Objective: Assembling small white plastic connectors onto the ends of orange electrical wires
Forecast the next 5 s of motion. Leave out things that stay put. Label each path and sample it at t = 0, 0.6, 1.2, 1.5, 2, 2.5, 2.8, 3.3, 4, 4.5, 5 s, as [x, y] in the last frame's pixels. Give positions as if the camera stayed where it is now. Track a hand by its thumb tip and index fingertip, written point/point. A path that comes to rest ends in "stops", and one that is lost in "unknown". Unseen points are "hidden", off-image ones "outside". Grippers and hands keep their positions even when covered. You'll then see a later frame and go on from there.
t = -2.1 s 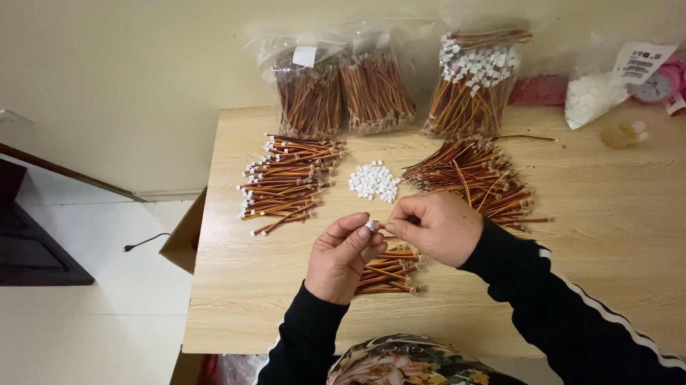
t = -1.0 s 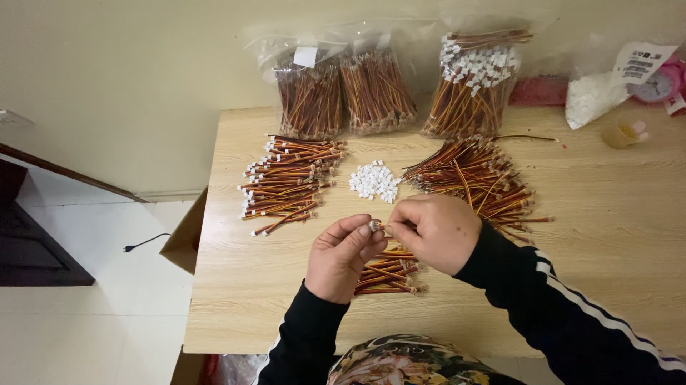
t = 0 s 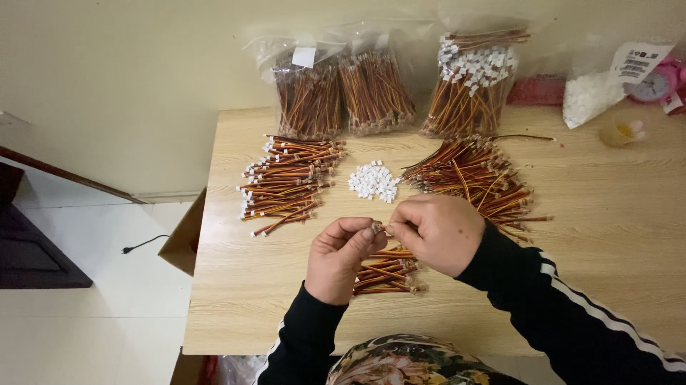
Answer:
small white plastic connector: [375, 228] [376, 225] [374, 225] [378, 227] [377, 227] [377, 227] [375, 226] [377, 225] [360, 229] [351, 231] [351, 231]
orange and brown wire: [385, 229] [385, 226] [384, 227] [386, 228] [385, 229] [385, 227] [385, 226] [382, 227] [371, 235] [387, 239] [387, 239]
left hand: [371, 230]/[371, 222] [372, 230]/[371, 222] [374, 231]/[373, 220] [377, 233]/[376, 221] [374, 231]/[374, 220] [375, 232]/[375, 221] [374, 232]/[373, 220] [371, 227]/[375, 220] [366, 236]/[369, 234] [347, 241]/[340, 238] [352, 235]/[351, 229]
right hand: [390, 226]/[404, 232] [391, 222]/[395, 227] [393, 223]/[399, 229] [392, 224]/[399, 227] [392, 227]/[400, 232] [388, 226]/[397, 227] [388, 224]/[395, 225] [386, 228]/[391, 231] [376, 233]/[384, 236] [488, 189]/[494, 201] [516, 161]/[528, 177]

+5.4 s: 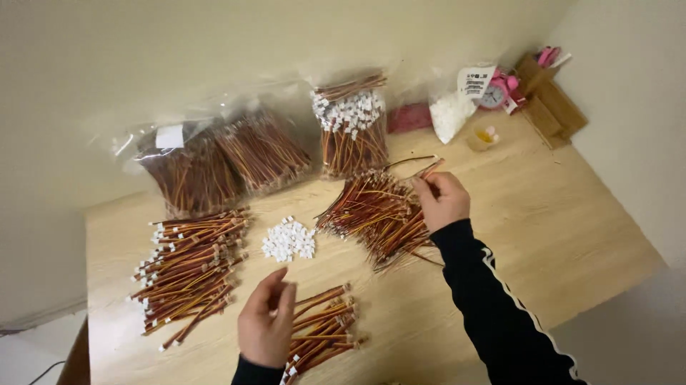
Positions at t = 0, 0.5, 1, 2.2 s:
orange and brown wire: [427, 171] [395, 192] [361, 215] [354, 214]
left hand: [293, 290]/[286, 270] [381, 222]/[380, 217] [336, 215]/[336, 210] [298, 220]/[303, 220]
right hand: [415, 181]/[420, 186] [375, 221]/[376, 219] [382, 220]/[386, 207] [400, 213]/[399, 195]

